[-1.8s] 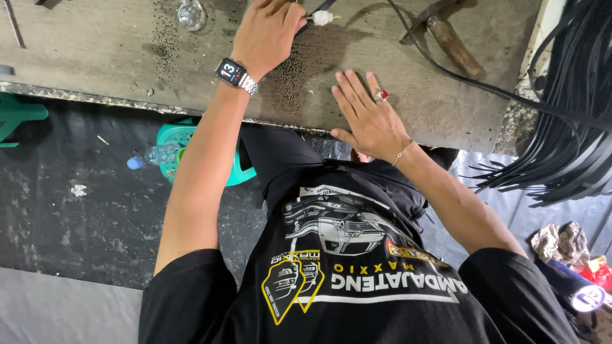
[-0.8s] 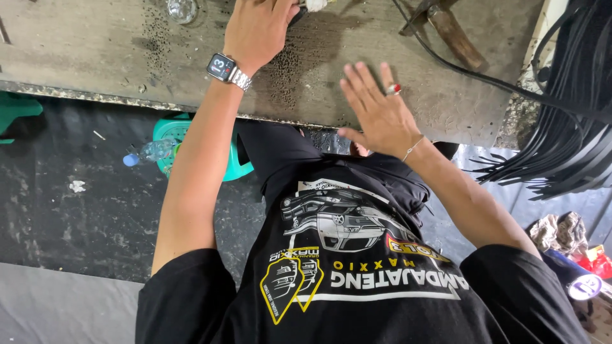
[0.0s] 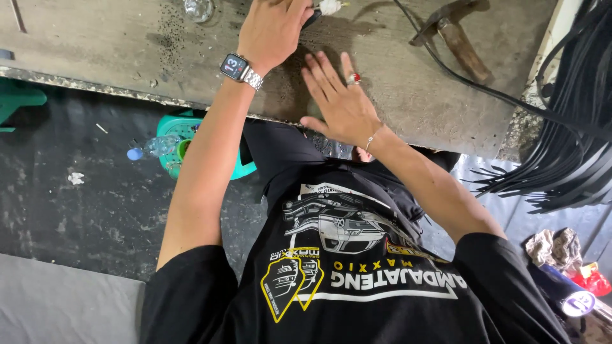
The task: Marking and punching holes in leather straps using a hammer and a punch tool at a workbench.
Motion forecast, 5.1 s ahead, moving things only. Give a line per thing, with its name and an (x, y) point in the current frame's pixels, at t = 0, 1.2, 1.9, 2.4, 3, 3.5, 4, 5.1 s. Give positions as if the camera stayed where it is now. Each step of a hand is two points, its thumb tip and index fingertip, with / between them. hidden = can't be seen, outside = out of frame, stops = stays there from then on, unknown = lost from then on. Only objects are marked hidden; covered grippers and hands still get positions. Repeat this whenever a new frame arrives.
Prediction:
metal punch with white wrapped grip: (330, 7) (330, 9) (327, 100) (317, 86) (329, 89) (326, 81) (327, 79) (334, 84)
long black leather strap: (457, 77) (465, 83) (449, 77) (453, 70) (466, 73) (472, 80) (445, 80) (448, 69)
left hand: (307, 7)/outside (307, 10)/outside (300, 84)/(311, 90) (304, 74)/(297, 79) (316, 82)/(317, 80) (315, 72)/(314, 73) (316, 70)/(312, 71) (551, 184)/(560, 186)
right hand: (296, 126)/(300, 74) (353, 148)/(360, 144) (376, 76)/(378, 52) (381, 88)/(393, 99) (398, 82)/(406, 98) (449, 100)/(439, 90) (557, 190)/(541, 183) (544, 199)/(548, 197)

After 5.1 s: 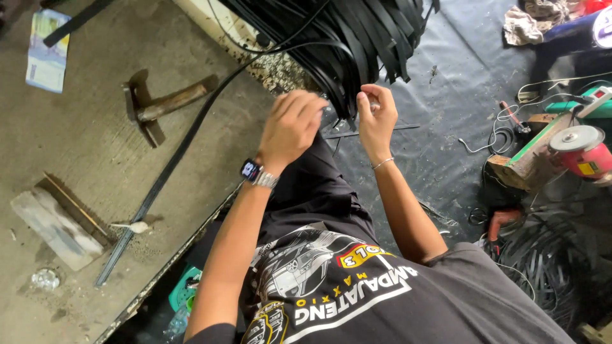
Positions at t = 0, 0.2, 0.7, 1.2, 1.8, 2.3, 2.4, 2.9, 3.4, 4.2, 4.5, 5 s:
long black leather strap: hidden hidden hidden (350, 92) (341, 106) (338, 101) (337, 103) (332, 107) (325, 108) (322, 92) (319, 98) (318, 100)
left hand: (319, 108)/(326, 102) (343, 90)/(348, 84) (311, 69)/(318, 63) (324, 78)/(329, 73) (326, 85)/(332, 72) (342, 95)/(333, 84) (344, 98)/(331, 86) (328, 100)/(334, 70) (324, 100)/(329, 90) (345, 142)/(338, 135) (312, 104)/(312, 94) (305, 79)/(294, 70)
right hand: (363, 93)/(363, 88) (383, 79)/(382, 74) (361, 91)/(369, 83) (368, 110)/(355, 101) (360, 135)/(352, 129) (351, 138)/(340, 131) (350, 131)/(338, 130) (336, 126)/(338, 130) (342, 108)/(332, 125) (281, 37)/(279, 33) (290, 57)/(288, 49) (313, 90)/(308, 79)

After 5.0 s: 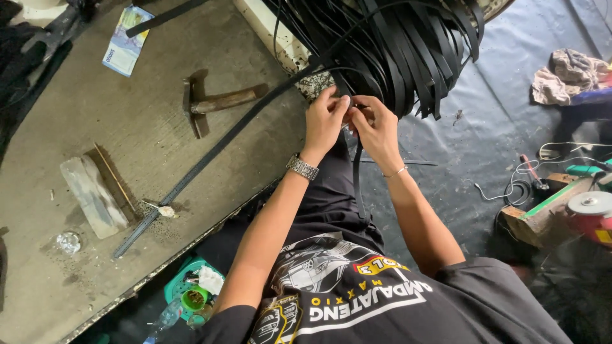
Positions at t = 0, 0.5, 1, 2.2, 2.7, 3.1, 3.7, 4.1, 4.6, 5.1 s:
long black leather strap: (356, 119) (356, 98) (352, 128) (355, 136) (320, 113) (287, 122) (293, 129) (327, 142) (341, 134) (327, 113)
left hand: (348, 98)/(337, 89) (347, 101)/(338, 87) (339, 96)/(350, 102) (321, 94)/(332, 99) (310, 154)/(322, 160) (260, 161)/(269, 150) (257, 171)/(268, 162) (308, 112)/(313, 119) (314, 73)/(326, 74) (308, 70)/(320, 74)
right hand: (354, 109)/(351, 99) (368, 93)/(372, 82) (355, 139)/(363, 128) (349, 122)/(349, 133) (320, 65)/(324, 71) (321, 63)/(332, 71) (289, 102)/(282, 100) (315, 124)/(317, 141) (350, 161)/(354, 175) (329, 122)/(326, 128)

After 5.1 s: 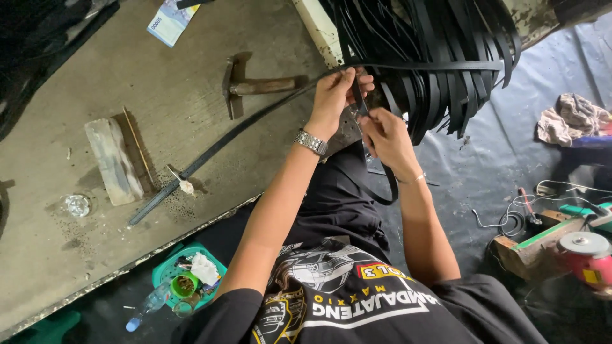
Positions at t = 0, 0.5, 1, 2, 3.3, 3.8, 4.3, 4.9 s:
long black leather strap: (364, 113) (369, 128) (367, 159) (388, 158) (286, 158) (320, 152) (351, 126) (373, 125)
left hand: (355, 68)/(364, 74) (357, 69)/(368, 73) (353, 63)/(368, 66) (265, 147)/(269, 136) (149, 226)/(140, 226) (260, 172)/(259, 150) (261, 156)/(264, 153) (266, 153)/(273, 149)
right hand: (367, 121)/(362, 127) (365, 127)/(369, 139) (390, 188)/(395, 192) (406, 152)/(415, 164) (261, 162)/(258, 156) (271, 159)/(269, 149) (331, 128)/(341, 126) (383, 101)/(398, 119)

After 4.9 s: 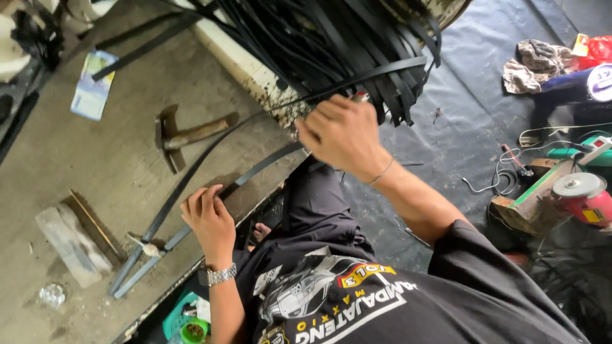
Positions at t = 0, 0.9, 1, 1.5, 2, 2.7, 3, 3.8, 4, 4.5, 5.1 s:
metal punch with white wrapped grip: (150, 249) (150, 249) (150, 249) (150, 249) (150, 249) (150, 249) (150, 249) (137, 250) (140, 247) (142, 249) (144, 234)
long black leather strap: (228, 132) (228, 132) (228, 132) (228, 132) (228, 132) (228, 132) (228, 132) (230, 149) (238, 143) (238, 142) (244, 135)
long black leather strap: (306, 142) (315, 100) (310, 91) (270, 133) (239, 163) (212, 167) (204, 169) (193, 187) (203, 180) (203, 177) (209, 176)
left hand: (215, 193)/(221, 187) (281, 144)/(280, 136) (285, 142)/(279, 129) (255, 164)/(257, 159) (165, 259)/(161, 256) (140, 277)/(136, 272) (138, 279)/(128, 276) (138, 267)/(108, 263) (142, 263)/(113, 258) (132, 264)/(121, 257) (129, 245)/(124, 247)
right hand: (299, 122)/(320, 135) (347, 24)/(360, 58) (342, 24)/(355, 49) (259, 163)/(244, 153) (242, 166)/(242, 163) (222, 162)/(218, 162) (184, 182)/(180, 180) (142, 230)/(155, 226) (151, 225)/(159, 222) (163, 232)/(159, 226) (176, 223)/(168, 224)

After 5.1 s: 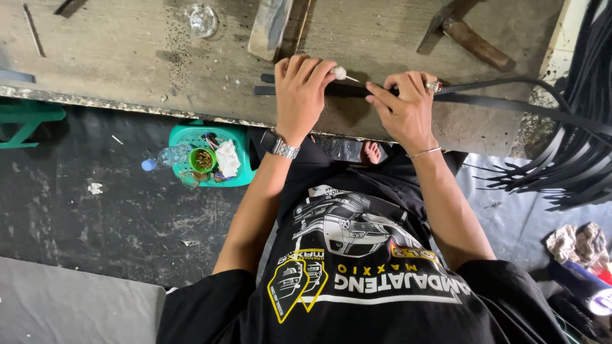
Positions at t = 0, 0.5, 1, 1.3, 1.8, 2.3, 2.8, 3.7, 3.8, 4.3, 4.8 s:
long black leather strap: (483, 101) (490, 102) (473, 99) (470, 99) (470, 99) (469, 100) (466, 99) (458, 97) (457, 98) (466, 99) (463, 99)
left hand: (333, 70)/(332, 68) (333, 90)/(331, 81) (331, 93)/(329, 85) (327, 93)/(327, 85) (326, 93)/(327, 87) (322, 93)/(325, 90) (304, 89)/(311, 90) (292, 90)/(306, 91) (294, 90)/(306, 90) (306, 89)/(308, 86) (307, 89)/(307, 88)

